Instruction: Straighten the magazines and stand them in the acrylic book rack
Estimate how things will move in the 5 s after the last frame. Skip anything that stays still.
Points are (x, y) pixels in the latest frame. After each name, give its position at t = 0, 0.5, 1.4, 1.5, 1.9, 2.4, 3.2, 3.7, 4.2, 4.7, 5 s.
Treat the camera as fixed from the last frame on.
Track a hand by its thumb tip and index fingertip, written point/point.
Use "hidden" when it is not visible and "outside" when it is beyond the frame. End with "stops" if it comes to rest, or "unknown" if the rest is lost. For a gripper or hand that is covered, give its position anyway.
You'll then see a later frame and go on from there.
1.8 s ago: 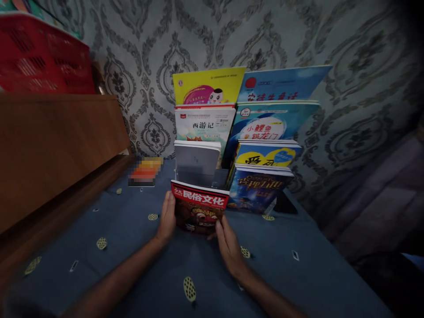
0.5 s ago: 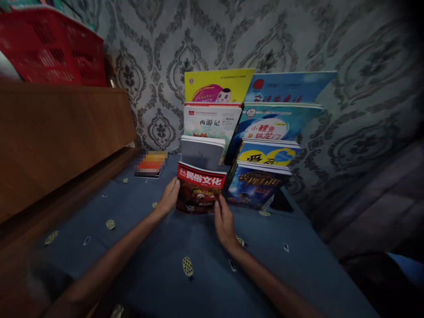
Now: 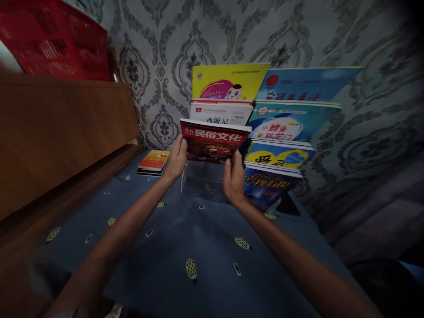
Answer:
red magazine with a mask on the cover: (213, 144) (211, 150) (209, 157) stops
orange and yellow paperback book: (154, 160) (154, 160) (154, 160) (154, 160) (154, 160) (154, 160) (153, 159) (154, 160) (155, 159) (154, 191) (152, 194)
left hand: (184, 137)/(190, 134) (190, 143)/(191, 147) (194, 145)/(197, 130) (194, 144)/(197, 130) (193, 146)/(187, 129) (192, 147)/(191, 139) (165, 164)/(163, 157) (162, 169)/(158, 167) (158, 167)/(158, 167) (155, 191)/(151, 192) (154, 179)/(151, 172)
right hand: (227, 160)/(230, 142) (222, 165)/(226, 150) (218, 173)/(220, 161) (218, 172)/(221, 159) (218, 163)/(227, 146) unknown

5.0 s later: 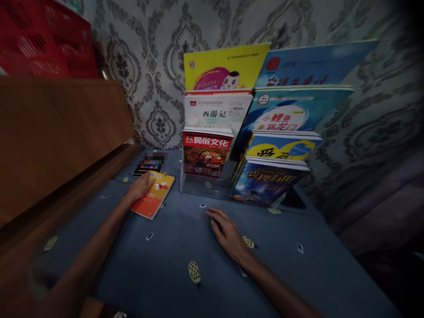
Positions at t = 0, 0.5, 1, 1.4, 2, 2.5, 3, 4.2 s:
orange and yellow paperback book: (152, 194) (152, 224) (186, 236) (186, 236) (186, 240) (188, 239) (189, 239) (186, 221)
left hand: (154, 179)/(150, 172) (157, 203)/(161, 192) (198, 212)/(204, 204) (196, 210)/(202, 206) (197, 216)/(199, 212) (212, 271)/(212, 246) (212, 266)/(212, 246) (173, 248)/(172, 230)
right hand: (212, 221)/(204, 213) (211, 222)/(201, 215) (211, 221)/(200, 212) (212, 233)/(201, 221) (225, 283)/(209, 264) (237, 269)/(227, 241) (232, 273)/(221, 254) (206, 202)/(198, 200)

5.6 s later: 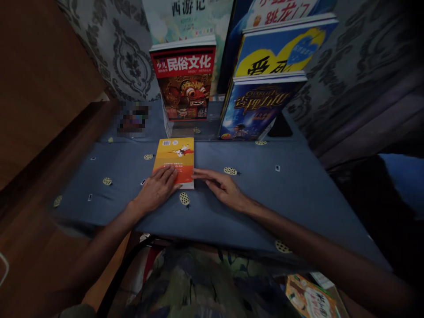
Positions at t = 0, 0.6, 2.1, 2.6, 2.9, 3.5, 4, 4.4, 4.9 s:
orange and yellow paperback book: (174, 163) (175, 162) (175, 162) (173, 164) (173, 165) (174, 164) (174, 164) (176, 131) (174, 175)
left hand: (179, 185)/(179, 172) (179, 185)/(179, 172) (186, 187)/(195, 175) (155, 180)/(162, 169) (149, 185)/(156, 171) (161, 163)/(162, 153) (165, 159)/(163, 153) (151, 148)/(151, 132) (153, 171)/(164, 167)
right hand: (205, 181)/(190, 170) (207, 179)/(190, 170) (205, 184)/(189, 182) (190, 194)/(176, 188) (150, 217)/(144, 190) (191, 186)/(189, 167) (193, 180)/(192, 160) (191, 145)/(189, 135) (191, 168)/(177, 167)

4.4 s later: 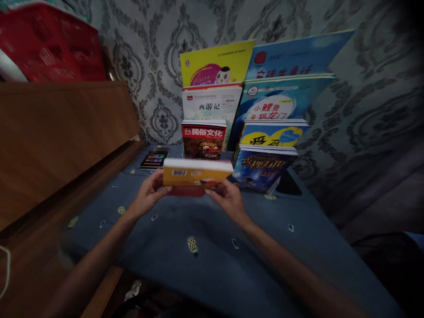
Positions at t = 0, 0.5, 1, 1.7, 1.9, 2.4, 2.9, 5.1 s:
orange and yellow paperback book: (194, 178) (184, 215) (185, 215) (185, 213) (185, 212) (184, 213) (185, 213) (191, 205)
left hand: (174, 189)/(175, 175) (166, 207)/(176, 204) (172, 208)/(178, 202) (187, 205)/(194, 197) (196, 213)/(206, 207) (191, 249)/(210, 249) (188, 229)/(197, 226) unknown
right hand: (205, 191)/(204, 181) (201, 210)/(188, 207) (176, 197)/(172, 189) (202, 197)/(195, 187) (201, 197)/(195, 187) (196, 203)/(193, 189) (193, 228)/(192, 206) (204, 204)/(207, 191)

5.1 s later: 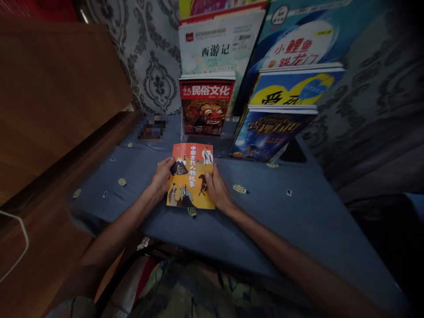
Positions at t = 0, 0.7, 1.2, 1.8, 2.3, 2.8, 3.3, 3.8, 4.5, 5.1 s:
orange and yellow paperback book: (191, 175) (195, 164) (178, 182) (181, 179) (185, 176) (186, 176) (184, 176) (182, 180) stops
right hand: (205, 173)/(208, 161) (211, 164)/(211, 153) (204, 175)/(204, 171) (218, 174)/(210, 168) (221, 171)/(213, 164) (223, 169)/(214, 163) (217, 180)/(208, 177) (218, 187)/(206, 182) (220, 183)/(210, 178) (217, 186)/(206, 178)

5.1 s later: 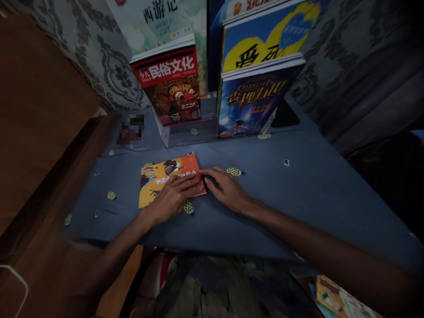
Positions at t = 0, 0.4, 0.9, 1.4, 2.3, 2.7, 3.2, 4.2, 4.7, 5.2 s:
orange and yellow paperback book: (171, 180) (170, 181) (172, 178) (180, 183) (180, 181) (181, 182) (180, 182) (167, 184) (166, 185) (165, 188)
left hand: (187, 194)/(206, 188) (181, 203)/(194, 195) (148, 183)/(150, 178) (175, 189)/(175, 183) (200, 209)/(201, 191) (199, 206)/(201, 193) (198, 211)/(202, 193) (187, 179)/(191, 162) (190, 185)/(198, 177) (190, 219)/(198, 195)
right hand: (207, 179)/(193, 173) (196, 193)/(189, 181) (199, 174)/(193, 170) (193, 156)/(181, 157) (209, 183)/(192, 178) (209, 185)/(193, 182) (212, 213)/(200, 208) (199, 163)/(184, 162) (206, 172)/(188, 156) (209, 179)/(190, 172)

